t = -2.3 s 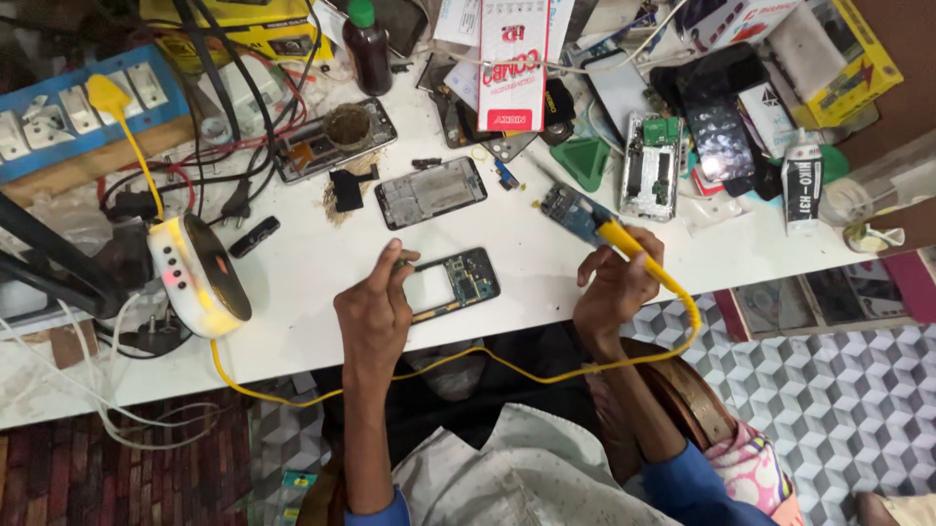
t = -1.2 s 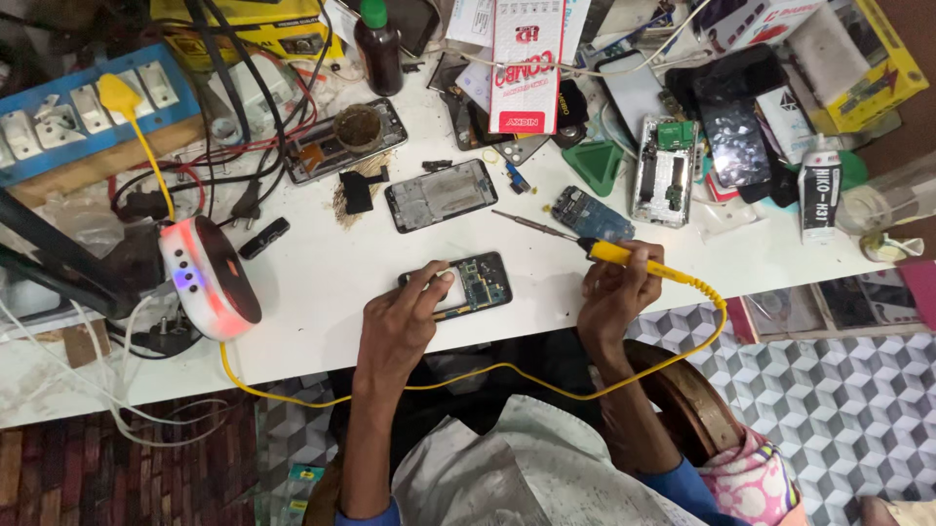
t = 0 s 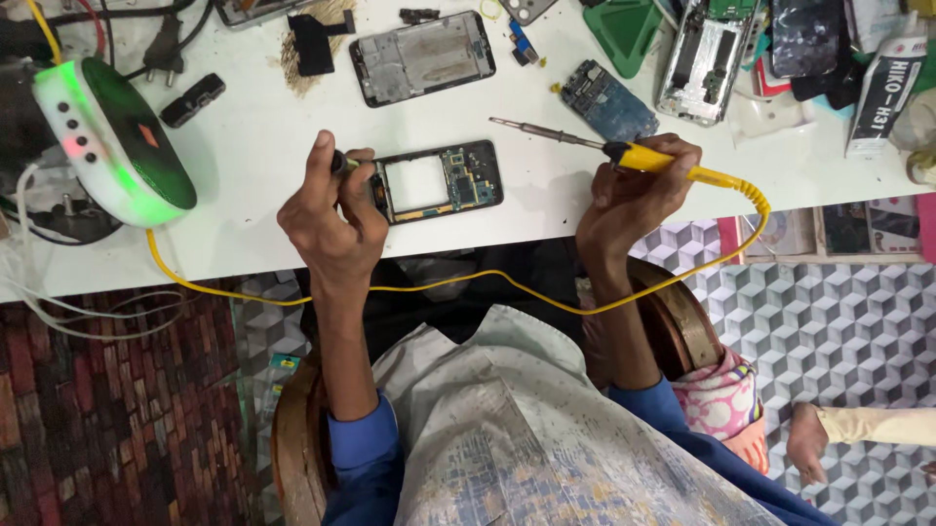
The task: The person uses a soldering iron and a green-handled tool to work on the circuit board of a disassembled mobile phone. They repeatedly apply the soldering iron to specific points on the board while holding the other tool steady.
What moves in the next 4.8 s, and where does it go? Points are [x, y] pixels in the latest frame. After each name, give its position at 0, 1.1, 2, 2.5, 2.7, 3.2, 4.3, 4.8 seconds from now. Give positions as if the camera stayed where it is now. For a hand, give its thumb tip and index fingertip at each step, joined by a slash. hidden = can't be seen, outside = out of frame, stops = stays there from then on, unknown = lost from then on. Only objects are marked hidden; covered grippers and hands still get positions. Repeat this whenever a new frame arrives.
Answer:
yellow soldering iron: [635, 156] [614, 169] [571, 175] [575, 177] [579, 177] [626, 180] [607, 165] [585, 174]
green and black screwdriver: [350, 164] [367, 170] [363, 164] [351, 158] [351, 153] [354, 166] [364, 149] [344, 163]
left hand: [354, 156]/[322, 131] [365, 162]/[346, 145] [370, 154]/[341, 131] [364, 151]/[328, 124] [362, 152]/[330, 121] [360, 161]/[332, 131] [374, 150]/[344, 126] [358, 160]/[324, 132]
right hand: [703, 162]/[666, 150] [663, 159]/[639, 158] [601, 180]/[598, 162] [605, 172]/[599, 169] [608, 176]/[603, 173] [676, 165]/[652, 173] [647, 156]/[635, 157] [629, 166]/[616, 166]

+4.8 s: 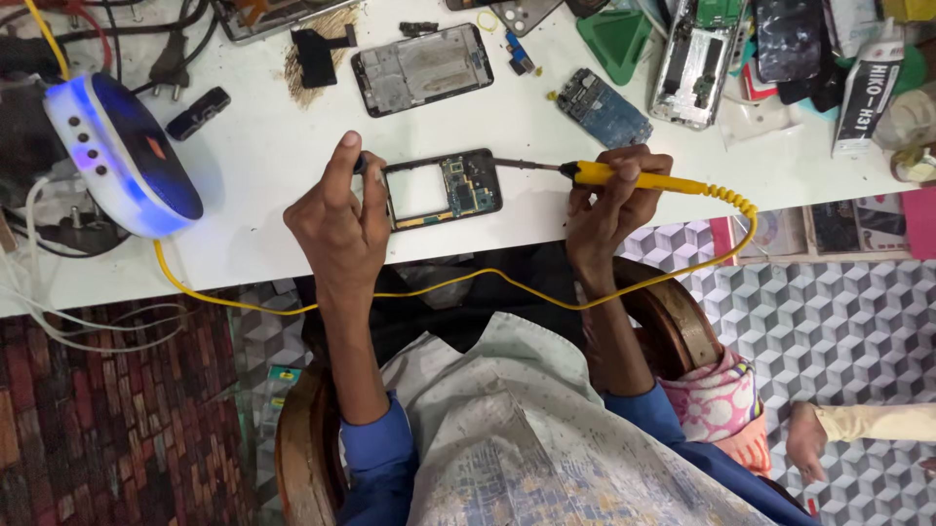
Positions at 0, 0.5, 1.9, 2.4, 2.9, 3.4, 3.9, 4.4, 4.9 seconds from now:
yellow soldering iron: [592, 172] [594, 174] [610, 192] [588, 200] [577, 202] [582, 199] [572, 149] [569, 174] [581, 98]
green and black screwdriver: [361, 164] [357, 161] [361, 165] [372, 167] hidden hidden hidden [365, 142] [353, 172]
left hand: [373, 162]/[345, 133] [371, 163]/[342, 134] [372, 159]/[342, 136] [388, 156]/[360, 136] [365, 168]/[346, 143] [402, 163]/[386, 133] [398, 138]/[377, 109] [378, 140]/[351, 104] [362, 170]/[331, 140]
right hand: [635, 163]/[622, 164] [636, 167]/[624, 168] [666, 183]/[642, 187] [637, 194]/[626, 187] [621, 200]/[608, 195] [607, 187]/[605, 185] [570, 124]/[577, 133] [581, 152]/[591, 149] [581, 112]/[603, 98]

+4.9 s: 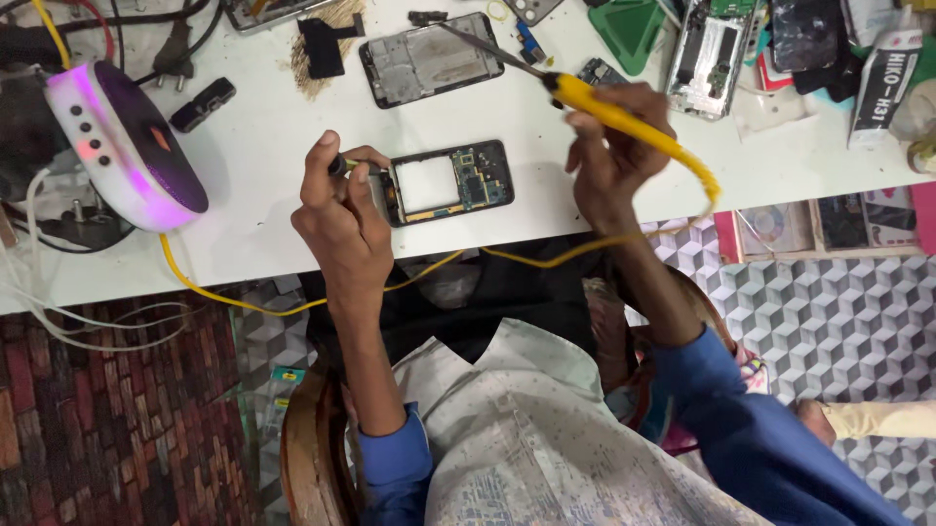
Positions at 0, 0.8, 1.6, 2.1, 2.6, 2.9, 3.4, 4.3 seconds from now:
yellow soldering iron: [579, 94] [616, 163] [618, 171] [606, 171] [600, 173] [592, 175] [583, 182] [518, 131]
green and black screwdriver: [351, 167] [365, 180] [352, 201] [353, 195] [347, 190] [344, 194] [341, 192] [341, 185]
left hand: [360, 165]/[329, 134] [368, 182]/[337, 162] [347, 205]/[305, 187] [350, 199]/[313, 179] [348, 192]/[315, 178] [348, 191]/[307, 169] [344, 187]/[303, 169] [344, 185]/[300, 160]
right hand: [580, 108]/[601, 94] [661, 144]/[648, 145] [672, 163]/[661, 147] [652, 162]/[640, 152] [646, 167]/[631, 159] [637, 168]/[626, 156] [623, 166]/[618, 165] [544, 116]/[561, 89]

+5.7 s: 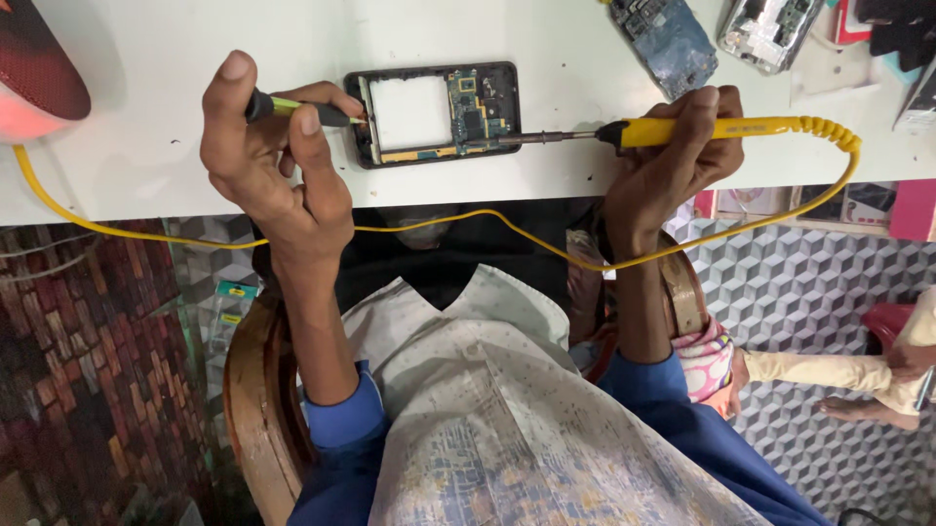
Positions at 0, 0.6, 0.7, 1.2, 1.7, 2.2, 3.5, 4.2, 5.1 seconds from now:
yellow soldering iron: [645, 133] [582, 157] [573, 166] [598, 174] [615, 156] outside outside [673, 159] [631, 145]
green and black screwdriver: [298, 110] [299, 100] [308, 103] [303, 111] [301, 107] [295, 93] [298, 86] [294, 97] [305, 119]
left hand: [308, 109]/[240, 63] [308, 103]/[241, 59] [308, 101]/[242, 57] [300, 112]/[228, 77] [304, 103]/[232, 76] [311, 88]/[233, 34] [314, 93]/[245, 28] [305, 94]/[226, 61] [315, 114]/[236, 78]
right hand: [716, 98]/[674, 124] [627, 104]/[633, 144] [599, 107]/[620, 160] [625, 108]/[634, 178] [665, 118]/[649, 157] outside outside [764, 141]/[705, 146] [703, 132]/[664, 144]

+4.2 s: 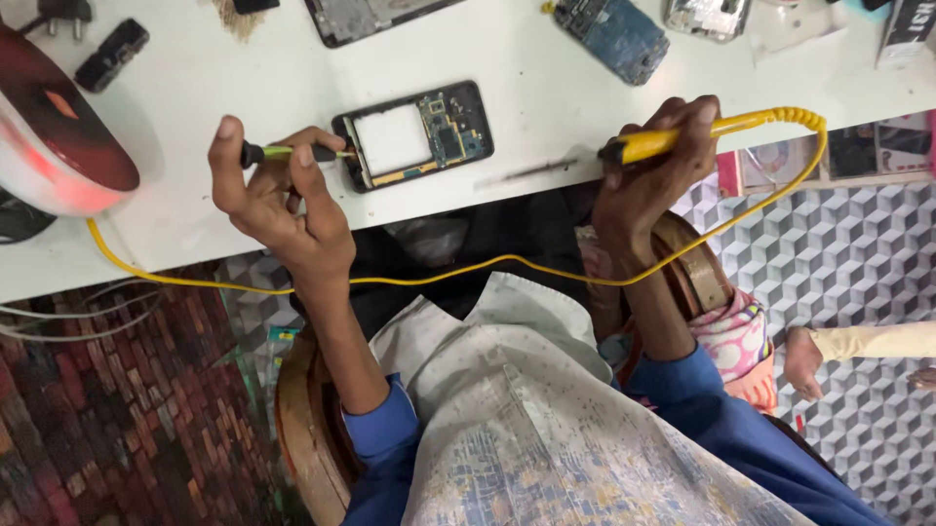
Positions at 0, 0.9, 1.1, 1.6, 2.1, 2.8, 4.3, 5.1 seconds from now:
yellow soldering iron: [643, 145] [603, 138] [602, 134] [602, 142] [577, 137] [529, 143] [535, 171] [611, 125]
green and black screwdriver: [290, 152] [299, 169] [298, 168] [298, 169] [304, 168] [307, 165] [290, 170] [297, 166]
left hand: [299, 148]/[231, 135] [308, 163]/[238, 147] [308, 165]/[238, 152] [311, 164]/[238, 149] [319, 166]/[250, 154] [317, 161]/[244, 149] [294, 169]/[227, 165] [310, 160]/[238, 142]
right hand: [724, 112]/[673, 126] [667, 115]/[635, 132] [669, 113]/[632, 132] [670, 119]/[633, 140] [641, 99]/[613, 103] [542, 118]/[544, 97] [515, 141]/[536, 150] [661, 83]/[639, 114]

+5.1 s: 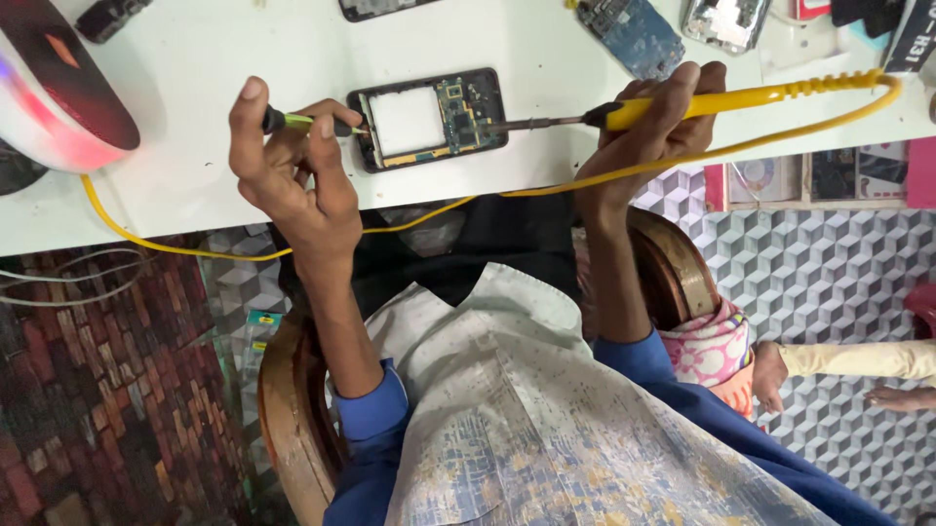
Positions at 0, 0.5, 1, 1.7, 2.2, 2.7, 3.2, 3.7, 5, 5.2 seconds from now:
yellow soldering iron: [629, 114] [617, 94] [612, 107] [550, 57] [561, 114] [596, 138] [611, 129] [638, 116] [691, 170] [627, 169]
green and black screwdriver: [309, 123] [310, 119] [312, 125] [316, 118] [285, 106] [283, 97] [283, 99] [298, 113] [322, 131] [316, 123]
left hand: [321, 119]/[250, 87] [321, 115]/[249, 82] [326, 116]/[251, 82] [330, 111]/[264, 76] [302, 105]/[226, 60] [300, 96]/[219, 46] [302, 110]/[238, 76] [304, 110]/[244, 75] [325, 130]/[280, 107] [323, 120]/[282, 91]
right hand: [684, 74]/[657, 106] [670, 43]/[643, 89] [662, 60]/[646, 101] [538, 6]/[541, 55] [543, 84]/[564, 99] [591, 135]/[597, 119] [614, 128]/[620, 119] [651, 132]/[652, 112] [664, 251]/[704, 167] [691, 264]/[659, 157]

